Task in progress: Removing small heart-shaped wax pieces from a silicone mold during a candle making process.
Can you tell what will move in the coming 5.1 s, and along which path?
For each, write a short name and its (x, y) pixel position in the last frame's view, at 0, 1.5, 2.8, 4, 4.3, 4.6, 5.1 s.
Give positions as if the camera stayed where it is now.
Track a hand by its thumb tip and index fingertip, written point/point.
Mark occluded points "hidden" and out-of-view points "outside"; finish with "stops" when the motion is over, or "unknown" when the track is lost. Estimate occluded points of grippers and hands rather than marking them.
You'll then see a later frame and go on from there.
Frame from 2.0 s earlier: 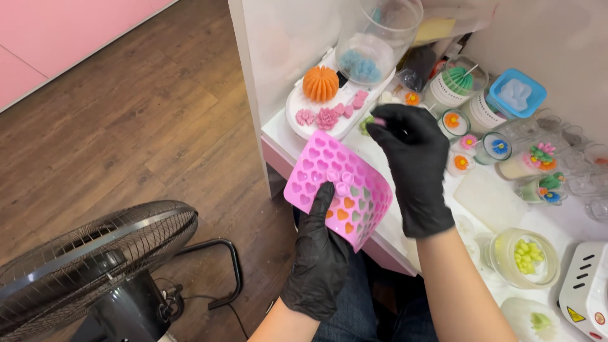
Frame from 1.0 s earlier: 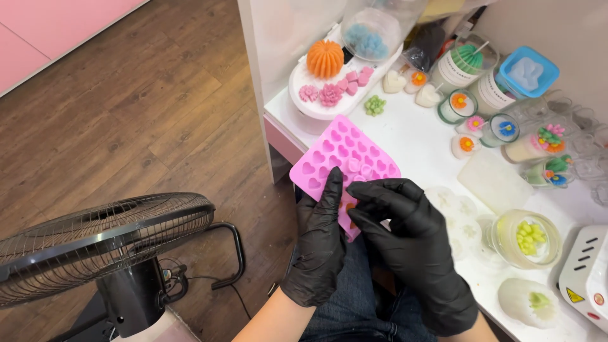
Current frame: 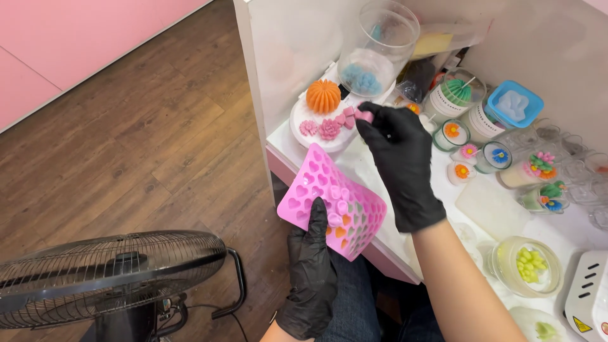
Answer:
pink silicone heart mold: (333, 202) (509, 322) outside outside outside outside outside
orange wax heart: (329, 230) (458, 292) outside outside outside outside outside
orange wax heart: (340, 232) hidden outside outside outside outside outside
orange wax heart: (346, 219) (482, 327) outside outside outside outside outside
orange wax heart: (344, 243) hidden outside outside outside outside outside
pink wax heart: (365, 116) (380, 113) hidden hidden hidden hidden hidden
left hand: (317, 206)/(321, 194) (499, 313)/(491, 280) outside outside outside outside outside
right hand: (361, 121)/(366, 108) (534, 332)/(542, 278) outside outside outside outside outside

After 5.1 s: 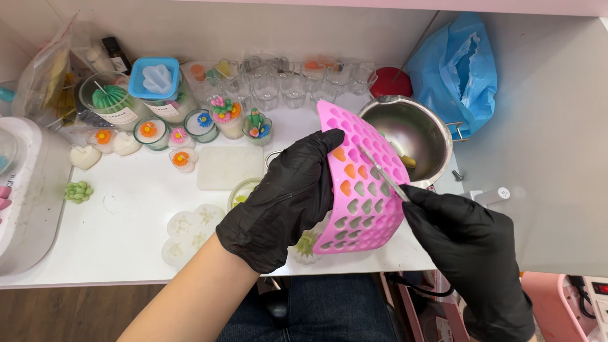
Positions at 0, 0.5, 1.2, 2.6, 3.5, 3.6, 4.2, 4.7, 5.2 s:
pink silicone heart mold: (365, 182) (361, 186) (367, 195) (371, 204) (359, 211) (358, 211) (360, 206) (359, 205) (371, 200)
thin metal carving tool: (385, 175) (396, 176) (399, 155) (415, 162) (415, 167) (413, 170) (400, 174) (404, 171) (422, 156)
orange wax heart: (339, 153) (338, 161) (344, 173) (341, 184) (326, 191) (326, 191) (328, 187) (327, 186) (332, 194)
orange wax heart: (350, 170) (349, 178) (355, 190) (351, 202) (336, 208) (337, 208) (339, 203) (338, 202) (340, 212)
orange wax heart: (363, 172) (363, 179) (368, 189) (367, 203) (352, 208) (352, 209) (354, 203) (353, 202) (357, 213)
orange wax heart: (346, 187) (344, 196) (351, 208) (342, 220) (328, 226) (328, 227) (331, 222) (330, 221) (330, 227)
left hand: (339, 133)/(373, 138) (342, 137)/(370, 146) (348, 153)/(372, 151) (346, 166)/(370, 167) (331, 175)/(353, 173) (331, 174)/(355, 173) (331, 169)/(356, 168) (331, 169)/(356, 165) (342, 169)/(360, 167)
right hand: (413, 213)/(418, 193) (422, 216)/(427, 196) (419, 195)/(424, 181) (436, 193)/(440, 180) (439, 201)/(442, 188) (441, 204)/(445, 191) (437, 208)/(442, 195) (438, 207)/(442, 192) (450, 192)/(457, 178)

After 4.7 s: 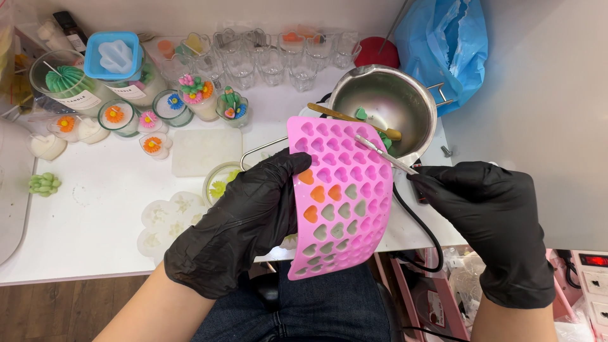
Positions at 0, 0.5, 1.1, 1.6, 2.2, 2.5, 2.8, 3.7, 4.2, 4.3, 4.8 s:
pink silicone heart mold: (341, 196) (352, 190) (352, 199) (351, 196) (352, 184) (348, 190) (349, 172) (362, 174) (344, 212) (344, 224) (263, 312)
thin metal carving tool: (389, 157) (407, 139) (398, 152) (396, 145) (421, 149) (391, 155) (483, 134) (433, 189) stops
orange wax heart: (306, 177) (310, 186) (306, 193) (306, 188) (305, 185) (304, 187) (306, 177) (296, 191) (290, 201) (275, 218) (217, 288)
orange wax heart: (318, 194) (320, 204) (317, 211) (317, 205) (317, 203) (316, 203) (323, 192) (364, 147) (311, 210) (309, 228) hidden
orange wax heart: (334, 193) (338, 204) (337, 210) (336, 205) (336, 202) (336, 204) (342, 188) (336, 208) (331, 221) (328, 239) (294, 285)
orange wax heart: (311, 214) (309, 222) (306, 227) (307, 223) (306, 220) (307, 221) (316, 209) (301, 217) (291, 222) (290, 242) hidden
left hand: (309, 158)/(337, 152) (319, 159)/(341, 154) (319, 159)/(342, 157) (319, 158)/(345, 156) (317, 153)/(337, 159) (318, 153)/(344, 157) (315, 141)/(334, 138) (381, 108)/(389, 98) (324, 163)/(354, 151) (310, 203)/(337, 176) (252, 293)/(247, 286)
right hand: (426, 193)/(430, 177) (438, 177)/(445, 162) (428, 192)/(434, 169) (422, 180)/(426, 159) (438, 179)/(449, 171) (427, 186)/(438, 176) (484, 173)/(477, 174) (433, 94)/(432, 54) (386, 161)/(378, 114) (389, 176)/(383, 136) (259, 287)/(244, 266)

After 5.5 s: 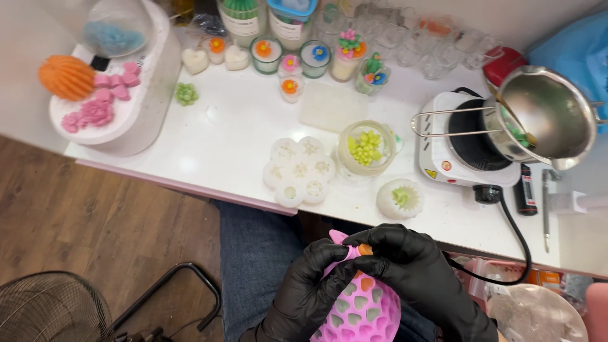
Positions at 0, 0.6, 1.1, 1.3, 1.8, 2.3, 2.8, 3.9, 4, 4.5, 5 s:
pink silicone heart mold: (361, 302) (388, 298) (401, 281) (403, 278) (419, 265) (419, 261) (419, 254) (425, 248) (423, 250) (419, 259) (421, 262)
orange wax heart: (365, 250) (407, 248) (463, 209) (471, 195) stops
orange wax heart: hidden (384, 279) (386, 254) (390, 253) (419, 253) (425, 256) (440, 249) (481, 203) stops
orange wax heart: (367, 283) (396, 290) (405, 261) (409, 259) (438, 254) hidden hidden (448, 248) (448, 249) (457, 253) (494, 211)
orange wax heart: hidden hidden (377, 263) (382, 261) (392, 259) (403, 257) (415, 255) (420, 258) (417, 259) (408, 258) (407, 261)
left hand: (349, 271)/(349, 255) (376, 275)/(376, 261) (381, 257)/(380, 241) (381, 249)/(382, 239) (401, 255)/(397, 244) (399, 253)/(400, 241) (407, 248)/(411, 236) (403, 247)/(399, 247) (400, 250)/(399, 247) (397, 240)/(411, 235) (395, 249)/(393, 240)
right hand: (363, 266)/(356, 240) (397, 258)/(385, 245) (441, 218)/(450, 198) (449, 222)/(464, 194) (424, 271)/(438, 237) (416, 267)/(433, 236) (431, 255)/(444, 234) (430, 263)/(442, 231) (428, 266)/(439, 234) (432, 265)/(446, 237) (486, 221)/(494, 205)

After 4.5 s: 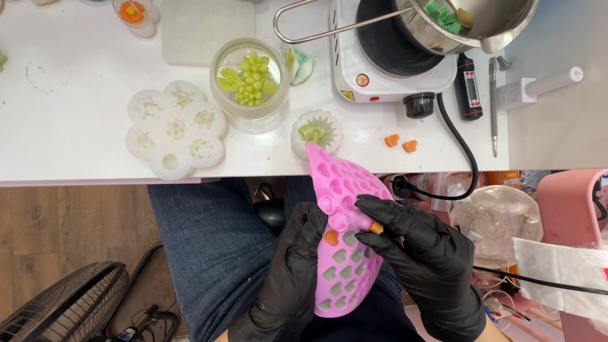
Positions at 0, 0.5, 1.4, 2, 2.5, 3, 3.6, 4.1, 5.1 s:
pink silicone heart mold: (348, 230) (353, 232) (354, 192) (346, 192) (343, 198) (340, 183) (361, 213) (370, 226) (326, 245)
orange wax heart: (376, 227) (434, 150) stops
orange wax heart: (331, 237) (331, 239) (344, 241) (354, 242) (368, 246) (390, 233) (424, 182) (445, 151) (445, 151)
left hand: (320, 215)/(340, 202) (322, 223)/(321, 212) (338, 228)/(329, 226) (335, 225)/(328, 227) (347, 232)/(335, 233) (340, 225)/(332, 224) (315, 222)/(321, 216) (331, 243)/(324, 185) (289, 230)/(276, 184)
right hand: (360, 237)/(371, 203) (428, 160)/(436, 140) (341, 259)/(349, 233) (349, 255)/(351, 222) (362, 260)/(365, 231) (374, 250)/(382, 214) (435, 159)/(446, 135) (391, 238)/(388, 205) (355, 244)/(356, 204)

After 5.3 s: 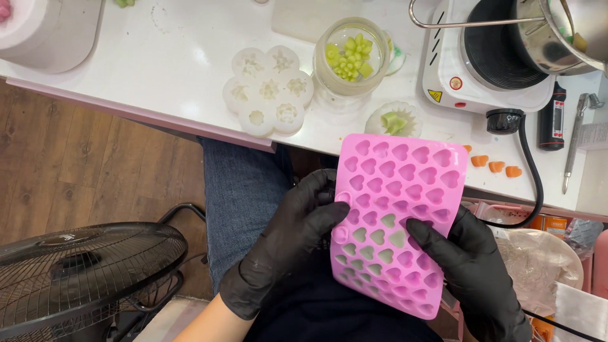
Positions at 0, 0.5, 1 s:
pink silicone heart mold: (395, 222) (381, 229) (392, 228)
left hand: (345, 215)/(355, 177) (344, 204)/(346, 181) (338, 208)/(343, 193)
right hand: (416, 231)/(415, 201) (409, 247)/(411, 212) (415, 238)/(414, 208)

